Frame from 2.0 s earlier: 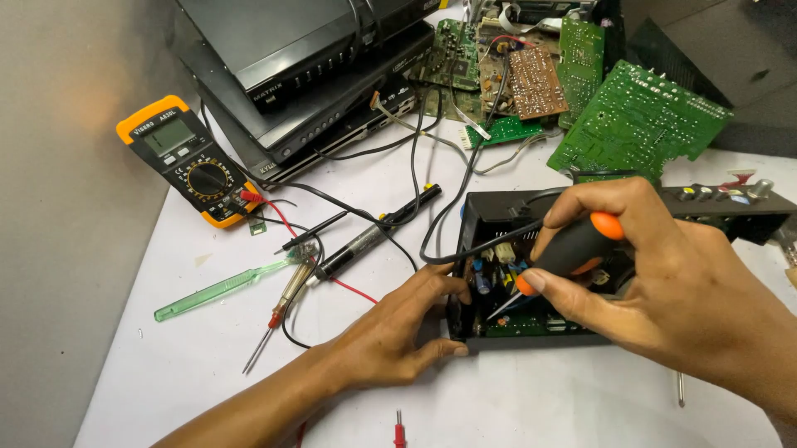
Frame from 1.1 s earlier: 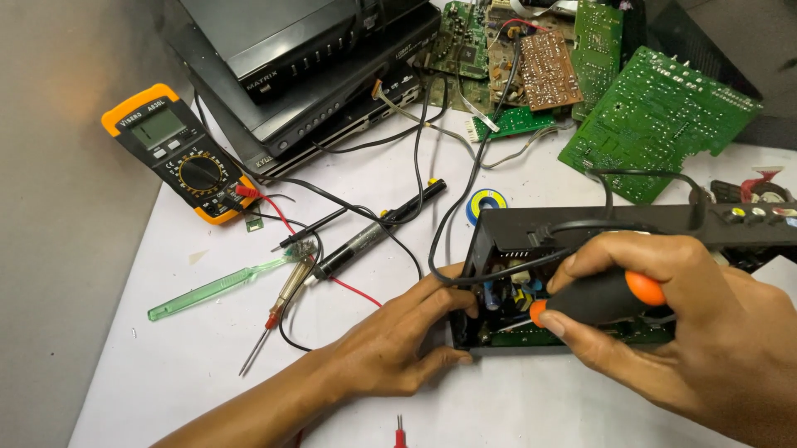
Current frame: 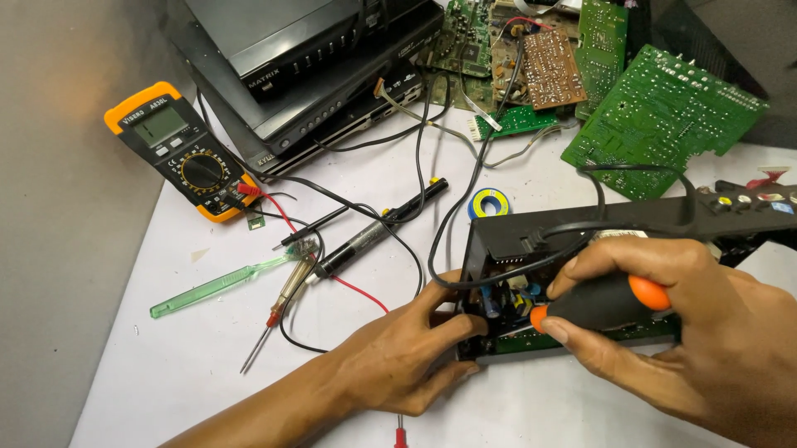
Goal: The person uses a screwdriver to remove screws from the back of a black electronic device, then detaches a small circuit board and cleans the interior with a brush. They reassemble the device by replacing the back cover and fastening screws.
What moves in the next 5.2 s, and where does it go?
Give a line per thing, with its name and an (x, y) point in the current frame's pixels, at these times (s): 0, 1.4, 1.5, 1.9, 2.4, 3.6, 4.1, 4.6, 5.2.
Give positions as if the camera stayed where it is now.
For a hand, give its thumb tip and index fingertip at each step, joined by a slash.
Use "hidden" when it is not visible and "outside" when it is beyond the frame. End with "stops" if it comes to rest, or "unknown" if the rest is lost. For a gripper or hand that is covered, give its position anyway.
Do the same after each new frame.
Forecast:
left hand: (472, 367)/(482, 330) (473, 365)/(487, 335) (475, 365)/(486, 334) (472, 365)/(486, 332) (473, 363)/(488, 340) (472, 366)/(491, 347) (472, 363)/(486, 348) stops
right hand: (569, 332)/(592, 252) (571, 338)/(605, 256) (573, 338)/(605, 254) (569, 336)/(601, 253) (570, 337)/(603, 254) (570, 333)/(594, 253) (566, 326)/(604, 243) (569, 324)/(604, 241) (571, 326)/(603, 237)

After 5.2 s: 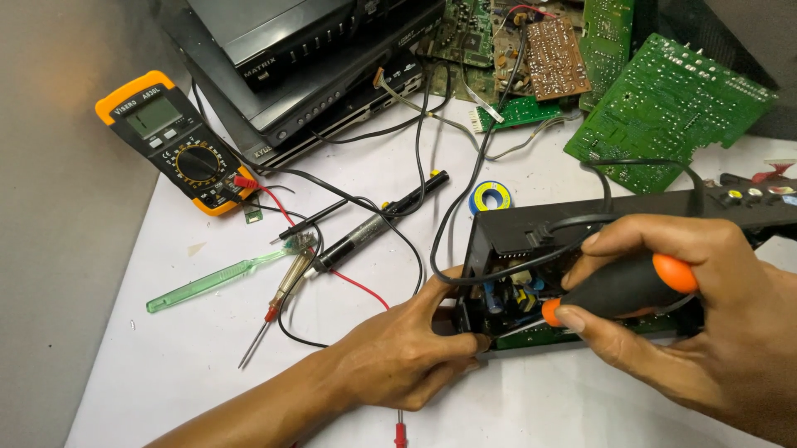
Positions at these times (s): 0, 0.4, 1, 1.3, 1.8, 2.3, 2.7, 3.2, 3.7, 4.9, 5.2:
black and orange screwdriver: (605, 291) (605, 292) (601, 289) (604, 294) (603, 299) (583, 333) (580, 326) (596, 307) (592, 323) (581, 318) (579, 327)
open black electronic device: (635, 268) (635, 268) (634, 267) (637, 270) (636, 271) (639, 277) (639, 282) (636, 280) (639, 284) (637, 290) (638, 291)
left hand: (476, 360)/(486, 347) (476, 360)/(486, 347) (475, 360)/(482, 349) (475, 362)/(479, 354) (474, 359)/(479, 354) (472, 360)/(477, 358) (469, 357)/(475, 361) (469, 358)/(478, 358) (467, 358)/(473, 361) (465, 352)/(471, 355) (466, 353)/(496, 339)
right hand: (576, 322)/(610, 231) (577, 322)/(615, 235) (572, 319)/(601, 233) (575, 321)/(606, 240) (577, 325)/(608, 243) (582, 359)/(559, 290) (529, 362)/(559, 277) (550, 328)/(653, 290) (528, 349)/(623, 303) (514, 337)/(634, 308) (531, 354)/(607, 301)

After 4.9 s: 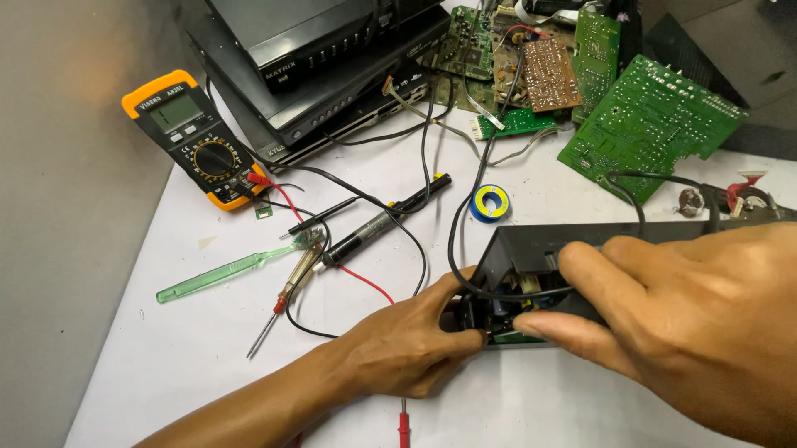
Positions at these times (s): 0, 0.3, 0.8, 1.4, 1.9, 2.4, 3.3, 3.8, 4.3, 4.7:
black and orange screwdriver: (579, 307) (577, 315) (584, 309) (578, 316) (602, 285) (592, 278) (613, 244) (596, 249) stops
open black electronic device: (629, 284) (629, 285) (633, 281) (631, 276) (623, 272) (616, 270) (601, 270) (597, 276) (601, 277) (605, 277)
left hand: (469, 344)/(474, 347) (469, 345)/(499, 331) (476, 349)/(483, 303) (480, 347)/(487, 300) (482, 347)/(485, 295) (480, 344)/(491, 293) (483, 337)/(483, 274) (482, 341)/(481, 276) (483, 342)/(484, 286) (486, 343)/(503, 300)
right hand: (517, 326)/(627, 298) (533, 342)/(603, 291) (520, 342)/(627, 299) (560, 334)/(564, 293) (536, 303)/(605, 259) (515, 283)/(584, 255) (567, 264)/(575, 238) (539, 278)/(571, 246) (521, 266)/(577, 247) (550, 276)/(575, 242)

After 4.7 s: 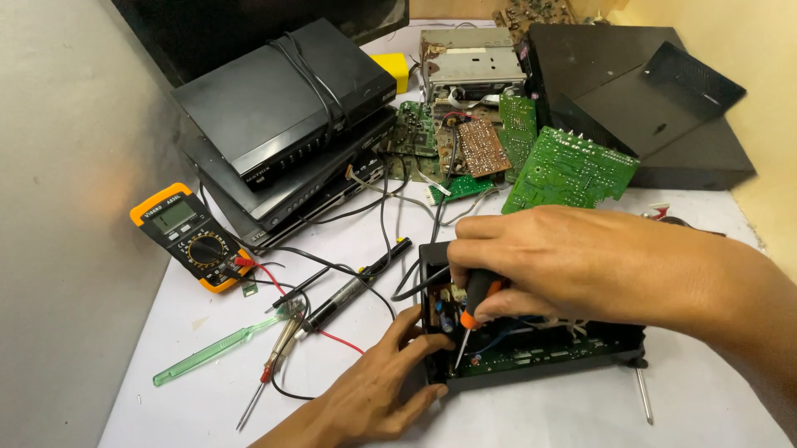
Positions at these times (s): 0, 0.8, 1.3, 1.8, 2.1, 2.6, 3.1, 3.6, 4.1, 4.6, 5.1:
black and orange screwdriver: (478, 291) (482, 291) (482, 293) (602, 337) (596, 414) (588, 420) stops
open black electronic device: (532, 314) (530, 311) (531, 313) (532, 302) (526, 299) (512, 299) (506, 302) (510, 303) stops
blue wire with white connector: (501, 335) (501, 335) (501, 335) (501, 335) (501, 335) (501, 335) (477, 300) (438, 318) (402, 318) (395, 319) (410, 315)
left hand: (442, 387)/(453, 345) (444, 384)/(452, 352) (443, 386)/(453, 353) (441, 382)/(452, 348) (441, 378)/(448, 340) (442, 371)/(444, 337) (440, 374)/(420, 306) (442, 374)/(402, 262) (440, 379)/(404, 268) stops
right hand: (472, 319)/(488, 288) (475, 321)/(477, 277) (472, 323)/(486, 280) (592, 363)/(583, 320) (611, 423)/(585, 398) (583, 379)/(571, 334) (507, 288)/(502, 269) (456, 290)/(441, 278) (439, 283)/(436, 271) (438, 282)/(438, 268) (461, 280)/(435, 267)

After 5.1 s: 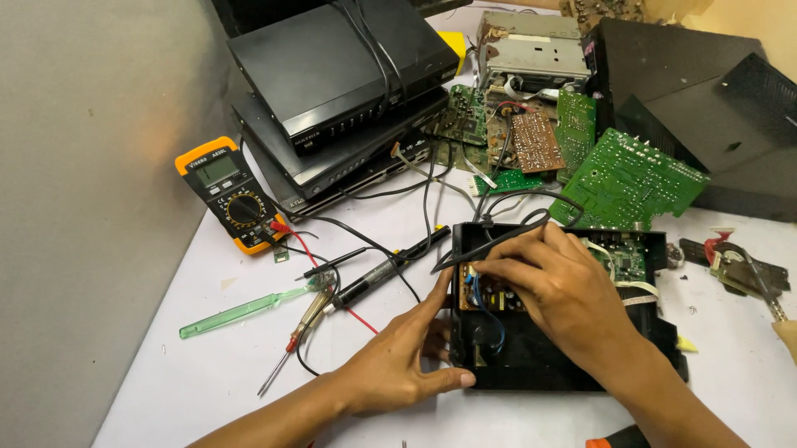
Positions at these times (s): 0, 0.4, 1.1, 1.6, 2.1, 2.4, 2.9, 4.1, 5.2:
blue wire with white connector: (486, 309) (497, 309) (500, 307) (501, 308) (508, 307) (501, 307) stops
left hand: (476, 376)/(450, 261) (474, 372)/(455, 262) (472, 366)/(456, 267) (475, 367)/(459, 269) stops
right hand: (503, 279)/(479, 261) (489, 280)/(476, 261) (480, 274)/(478, 260) (479, 275)/(476, 262) (486, 273)/(483, 255) (483, 273)/(481, 257) (480, 271)/(478, 259) (478, 273)/(473, 259) (487, 272)/(477, 263)

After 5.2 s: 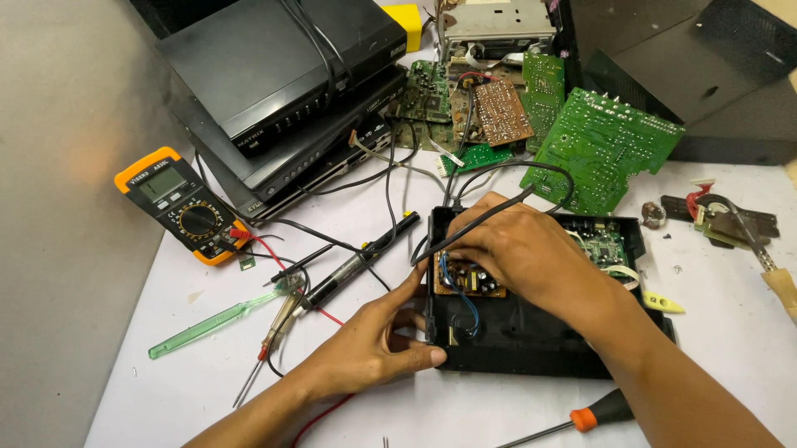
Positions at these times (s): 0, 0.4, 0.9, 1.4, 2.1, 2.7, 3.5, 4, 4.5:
open black electronic device: (542, 294) (541, 295) (543, 297) (547, 299) (542, 300) (537, 326) (499, 312) (471, 231) (424, 299)
black power cord: (481, 219) (481, 219) (481, 219) (481, 219) (481, 219) (437, 158) (534, 83) (467, 59) (467, 59)
left hand: (443, 354)/(431, 259) (444, 354)/(429, 261) (445, 353)/(433, 261) (445, 359)/(425, 246) (439, 368)/(402, 233) (393, 200)/(413, 158) (545, 125)/(535, 151) (318, 141)/(336, 125) (359, 240)/(335, 203)
right hand: (456, 255)/(446, 246) (453, 262)/(449, 251) (472, 265)/(442, 252) (521, 252)/(493, 233) (552, 225)/(540, 212) (549, 234)/(511, 224) (531, 223)/(506, 214) (541, 173)/(530, 138) (508, 203)/(506, 175)

